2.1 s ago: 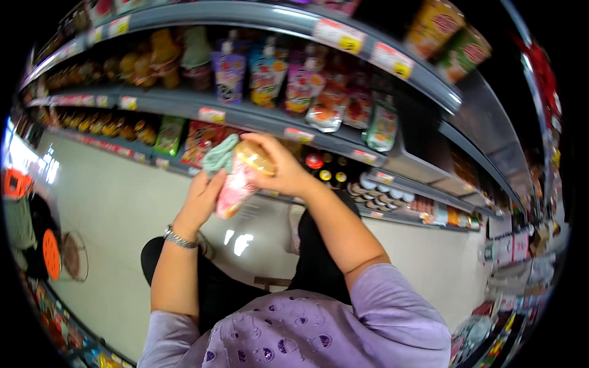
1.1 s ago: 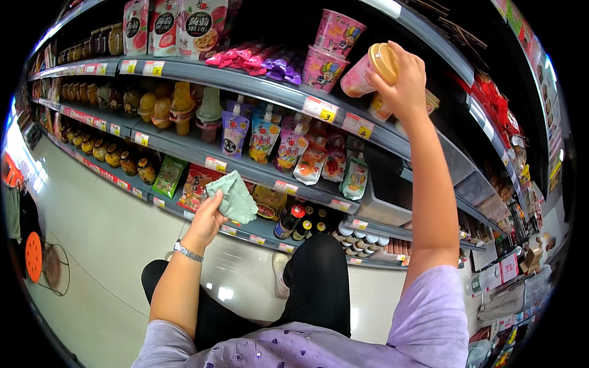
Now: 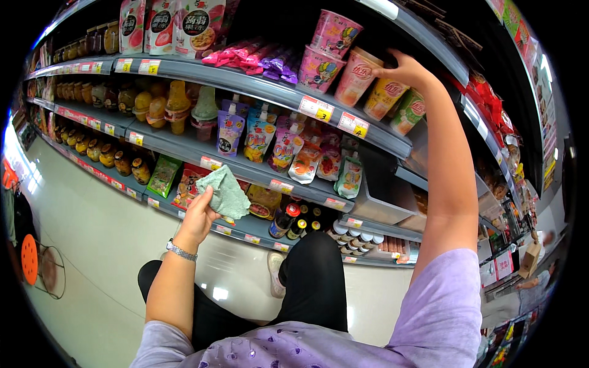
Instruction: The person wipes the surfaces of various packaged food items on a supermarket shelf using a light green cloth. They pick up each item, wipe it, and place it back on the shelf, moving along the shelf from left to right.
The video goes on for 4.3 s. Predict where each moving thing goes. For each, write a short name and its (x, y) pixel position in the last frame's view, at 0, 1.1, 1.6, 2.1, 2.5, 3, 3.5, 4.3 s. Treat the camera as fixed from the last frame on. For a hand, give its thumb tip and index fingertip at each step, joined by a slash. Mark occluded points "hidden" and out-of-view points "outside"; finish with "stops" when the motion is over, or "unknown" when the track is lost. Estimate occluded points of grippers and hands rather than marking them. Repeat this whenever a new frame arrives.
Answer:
light green cloth: (225, 192) (227, 194) (227, 193) (219, 197) (232, 204) (241, 203) (230, 194) (218, 195)
orange juice spout pouch: (305, 161) (305, 161) (305, 161) (305, 161) (302, 162) (301, 174) (259, 186) (254, 183)
left hand: (208, 186)/(223, 185) (210, 186)/(225, 182) (214, 187)/(225, 183) (210, 193)/(217, 188) (224, 199)/(233, 194) (231, 199)/(242, 196) (234, 196)/(251, 193) (225, 205)/(225, 190)
right hand: (373, 73)/(389, 50) (413, 98)/(416, 86) (420, 95)/(429, 84) (319, 171)/(323, 173) (307, 169)/(311, 178) (313, 183)/(318, 192) (272, 195)/(277, 205) (265, 199)/(267, 206)

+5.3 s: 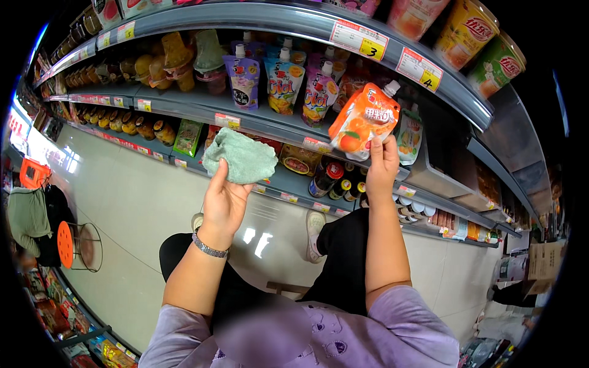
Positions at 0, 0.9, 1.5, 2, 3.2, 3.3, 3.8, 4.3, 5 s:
orange juice spout pouch: (364, 121) (351, 109) (351, 104) (352, 105) (342, 117) (342, 117) (342, 117) (343, 115) (357, 105)
purple Cici jelly pouch: (319, 97) (319, 97) (319, 97) (319, 97) (269, 164) (275, 156) (320, 95) stops
left hand: (221, 159)/(236, 145) (221, 160)/(236, 148) (212, 162)/(228, 149) (213, 159)/(229, 146) (241, 164)/(254, 166) (239, 162)/(256, 162) (222, 161)/(239, 154) (221, 162)/(237, 154) (227, 162)/(244, 153)
right hand: (376, 139)/(371, 143) (342, 133)/(347, 121) (346, 133)/(345, 127) (349, 134)/(349, 129) (291, 144)/(286, 150) (300, 136)/(294, 143) (339, 94)/(335, 97) (354, 100)/(360, 98) (367, 116)/(369, 117)

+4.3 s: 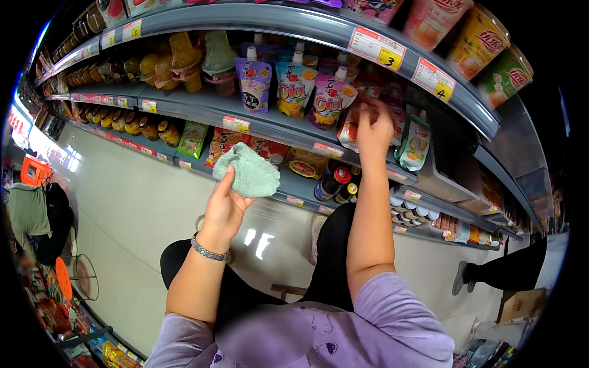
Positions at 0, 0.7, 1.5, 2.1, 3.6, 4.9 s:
light green cloth: (248, 171) (254, 171) (257, 172) (254, 172) (176, 164) (177, 160)
orange juice spout pouch: (355, 121) (367, 110) (362, 108) (362, 103) (358, 119) (358, 119)
red bag of pastel yogurt jellies: (269, 152) (269, 152) (269, 152) (269, 152) (269, 152) (263, 166)
left hand: (230, 167)/(246, 159) (236, 167)/(253, 158) (240, 168)/(257, 159) (234, 169)/(251, 161) (161, 166)/(173, 152) (165, 163)/(175, 151)
right hand: (363, 105)/(369, 104) (375, 121)/(377, 122) (349, 131)/(363, 109) (353, 130)/(355, 106) (298, 183)/(300, 173) (278, 161)/(278, 163)

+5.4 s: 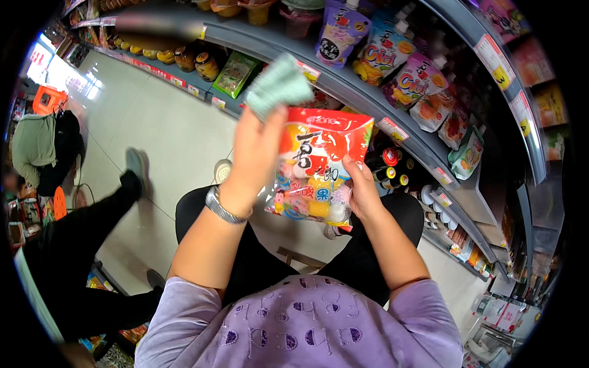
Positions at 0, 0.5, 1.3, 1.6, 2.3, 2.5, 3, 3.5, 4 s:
light green cloth: (279, 86) (346, 169) (299, 146) (296, 134) (246, 85) (238, 90) (291, 115) (325, 137) (297, 124)
red bag of pastel yogurt jellies: (318, 166) (377, 140) (351, 154) (378, 142) (315, 121) (313, 116) (314, 99) stops
left hand: (288, 112)/(286, 89) (324, 190)/(357, 163) (302, 151)/(322, 158) (274, 127)/(291, 129) (217, 85)/(246, 71) (210, 91)/(236, 76) (265, 110)/(289, 107) (302, 127)/(331, 128) (273, 117)/(310, 111)
right hand: (345, 157)/(336, 150) (391, 152)/(377, 139) (388, 149)/(367, 138) (422, 147)/(400, 130) (335, 115)/(329, 113) (332, 112)/(327, 113) (296, 133)/(298, 128) (297, 113)/(298, 109) (295, 89)/(296, 91)

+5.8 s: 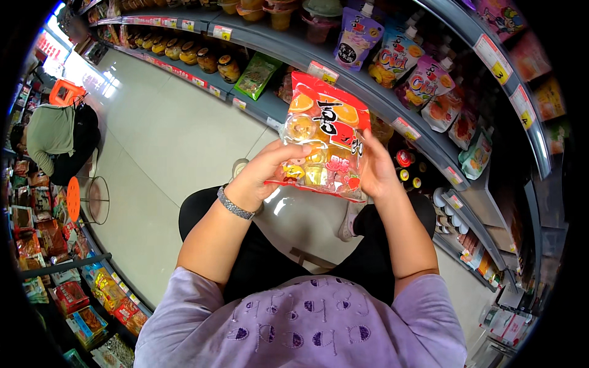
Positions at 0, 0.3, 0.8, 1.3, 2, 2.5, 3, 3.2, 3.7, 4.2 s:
light green cloth: hidden (280, 128) (283, 107) (342, 147) (273, 119) (303, 101) (372, 130) (342, 123) (341, 134) (264, 132)
red bag of orange fruit jellies: (322, 138) (315, 136) (326, 137) (334, 124) (325, 138) (338, 146) (298, 96) (300, 97) (295, 91) (297, 89)
left hand: (307, 144)/(316, 141) (294, 134)/(305, 144) (285, 130)/(290, 106) (326, 169)/(355, 148) (304, 129)/(309, 126) (307, 126)/(306, 113) (354, 170)/(362, 116) (330, 158)/(336, 118) (331, 164)/(338, 135) (249, 131)/(277, 131)
right hand: (359, 136)/(343, 133) (343, 149)/(328, 142) (333, 152)/(334, 131) (346, 143)/(342, 130) (355, 148)/(351, 124) (350, 130)/(340, 132) (317, 89)/(308, 90) (319, 88)/(315, 92) (289, 116)/(283, 104) (264, 91)/(266, 89)

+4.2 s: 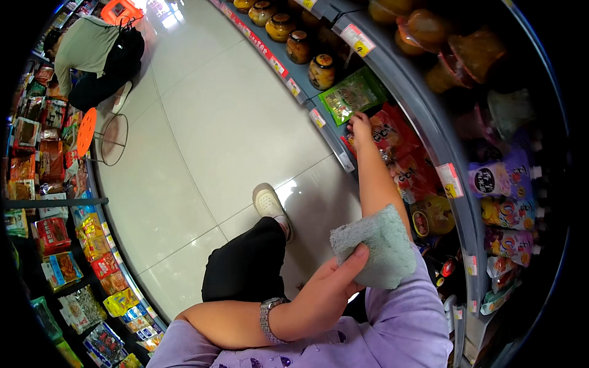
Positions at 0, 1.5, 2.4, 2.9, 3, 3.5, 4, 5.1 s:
light green cloth: (377, 247) (412, 241) (334, 210) (373, 255) (354, 232) (279, 182) (406, 251) (377, 205)
green seaweed packet: (352, 96) outside outside outside outside outside (368, 168) (413, 161)
left hand: (367, 246)/(386, 243) (384, 261)/(426, 231) (331, 232)/(362, 200) (363, 251)/(398, 237) (342, 242)/(376, 216) (291, 202)/(298, 170) (406, 271)/(416, 255) (370, 208)/(380, 181)
right hand: (350, 115)/(353, 111) (401, 241)/(408, 208) (440, 240)/(444, 208) (450, 226)/(451, 204) (443, 225)/(445, 204) (400, 218)/(400, 207) (375, 148)/(376, 153) (394, 209)/(397, 202)

